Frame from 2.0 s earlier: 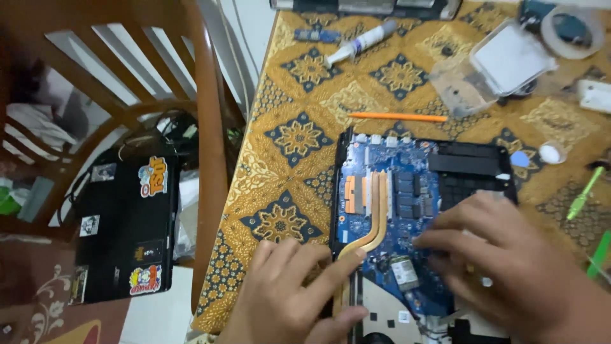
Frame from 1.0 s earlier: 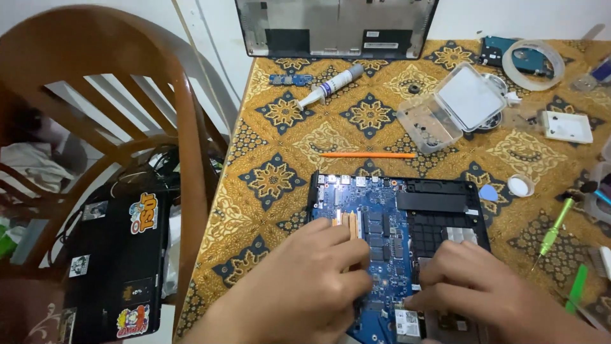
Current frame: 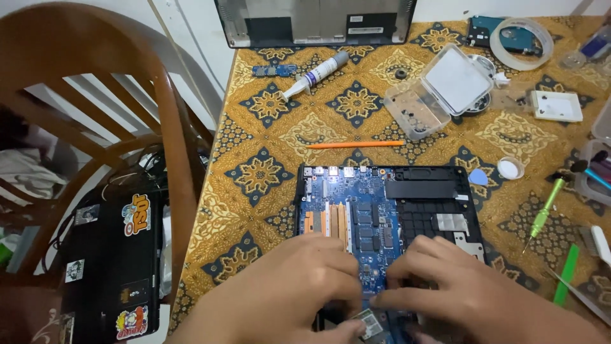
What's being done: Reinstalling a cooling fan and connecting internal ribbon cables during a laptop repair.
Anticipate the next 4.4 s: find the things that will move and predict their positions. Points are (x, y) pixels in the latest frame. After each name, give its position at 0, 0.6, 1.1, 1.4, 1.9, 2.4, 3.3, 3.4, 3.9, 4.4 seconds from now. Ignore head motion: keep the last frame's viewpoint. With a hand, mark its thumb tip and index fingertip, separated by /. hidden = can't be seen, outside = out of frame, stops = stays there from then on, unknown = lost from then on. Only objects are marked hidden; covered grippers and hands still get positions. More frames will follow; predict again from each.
small Wi-Fi card with white label: (369, 325) outside (375, 338) (380, 320) (378, 325) (375, 330) (371, 319) stops
left hand: (367, 328)/(350, 319) outside outside/(358, 340) (370, 321)/(356, 320) (372, 324)/(361, 318) (368, 318)/(350, 310) (352, 337)/(336, 311) (354, 334)/(338, 310) (357, 338)/(321, 308) (367, 321)/(328, 304)
right hand: (393, 323)/(371, 307) (407, 318)/(385, 316) (400, 321)/(397, 324) outside outside outside/(368, 305) (378, 329)/(373, 307) (377, 335)/(372, 310) (377, 331)/(368, 308) (373, 325)/(370, 314)

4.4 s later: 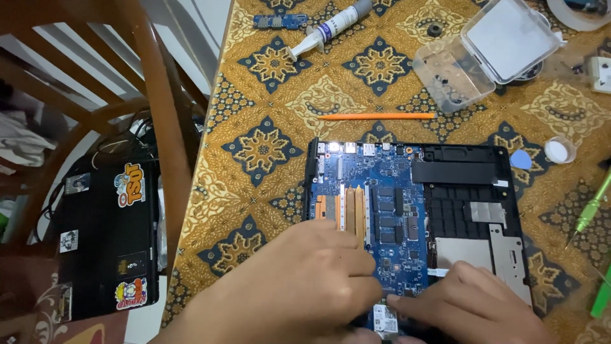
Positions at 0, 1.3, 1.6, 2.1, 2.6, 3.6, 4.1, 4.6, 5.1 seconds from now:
left hand: (395, 334)/(344, 305) (395, 304)/(352, 319) (394, 307)/(348, 318) (394, 304)/(348, 321) (390, 312)/(353, 317) (391, 311)/(356, 315) (379, 319)/(355, 314) (388, 302)/(357, 310) (393, 296)/(369, 302)
right hand: (393, 327)/(388, 312) (406, 339)/(395, 335) outside/(387, 328) outside/(384, 326) (398, 343)/(393, 326) (395, 343)/(388, 326) (396, 339)/(391, 322) (397, 330)/(394, 323) (396, 323)/(397, 315)

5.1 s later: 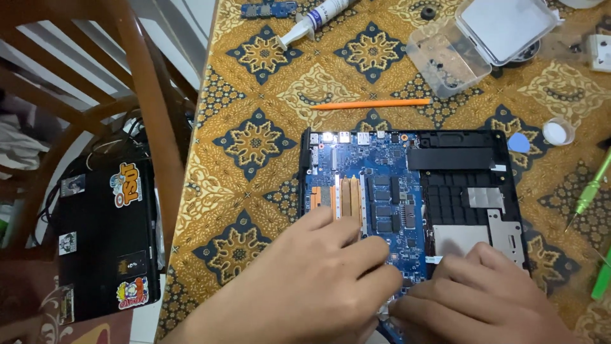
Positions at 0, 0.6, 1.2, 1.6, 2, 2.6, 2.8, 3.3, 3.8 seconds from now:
left hand: (391, 284)/(367, 291) (375, 302)/(365, 285) (384, 326)/(364, 289) outside/(380, 268) outside/(372, 245) (346, 318)/(319, 325) (321, 323)/(316, 324) (352, 318)/(327, 309) (326, 305)/(316, 311)
right hand: (394, 311)/(395, 303) outside/(404, 308) outside/(410, 316) (444, 313)/(413, 299) (444, 316)/(419, 299) (378, 322)/(374, 327) (363, 312)/(365, 313) (361, 308)/(363, 306) (363, 304)/(358, 316)

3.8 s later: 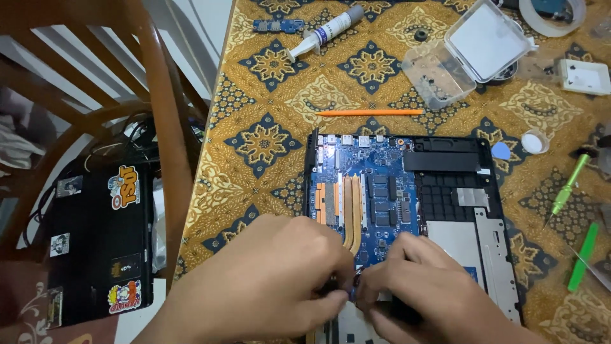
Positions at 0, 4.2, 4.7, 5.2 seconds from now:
left hand: (333, 291)/(324, 298) (355, 294)/(321, 304) (358, 318)/(364, 299) (350, 311)/(370, 293)

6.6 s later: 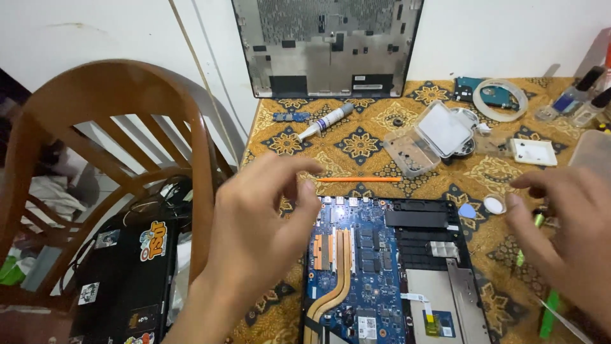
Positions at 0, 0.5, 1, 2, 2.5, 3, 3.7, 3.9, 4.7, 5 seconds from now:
black display cable with connector: hidden hidden (322, 210) (305, 210) (313, 209) (319, 206) (321, 213) stops
left hand: (308, 180)/(320, 171) (315, 228)/(319, 218) (312, 224)/(320, 205) (309, 221)/(314, 195) (317, 217)/(316, 203) (321, 216)/(324, 193) (323, 211)/(322, 222) (323, 210)/(321, 225) (315, 220)/(315, 229) (316, 220)/(313, 226)
right hand: (509, 199)/(517, 181) (499, 220)/(497, 204) (492, 225)/(490, 213) (349, 229)/(333, 210) (438, 242)/(427, 205) (432, 246)/(419, 215) (431, 248)/(420, 215) (429, 245)/(421, 215) stops

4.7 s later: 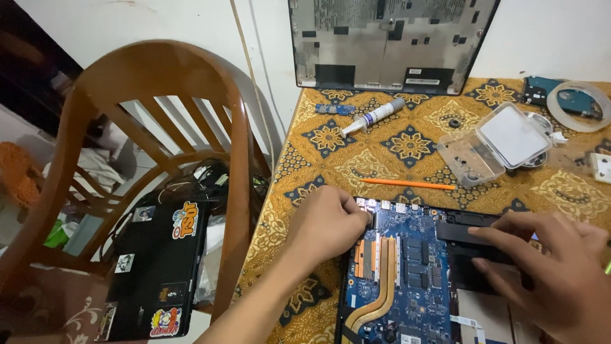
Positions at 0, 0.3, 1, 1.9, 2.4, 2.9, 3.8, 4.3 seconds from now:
left hand: (358, 224)/(360, 234) (359, 223)/(358, 231) (365, 219)/(360, 230) (368, 216)/(360, 233) (364, 219)/(360, 233) (368, 221)/(366, 222) (372, 226)/(366, 229) (371, 229)/(365, 236)
right hand: (480, 260)/(477, 228) (481, 262)/(477, 227) (482, 261)/(477, 229) (479, 266)/(476, 231) (406, 238)/(375, 223) (405, 236)/(376, 225) (450, 241)/(402, 220) (435, 241)/(397, 224)

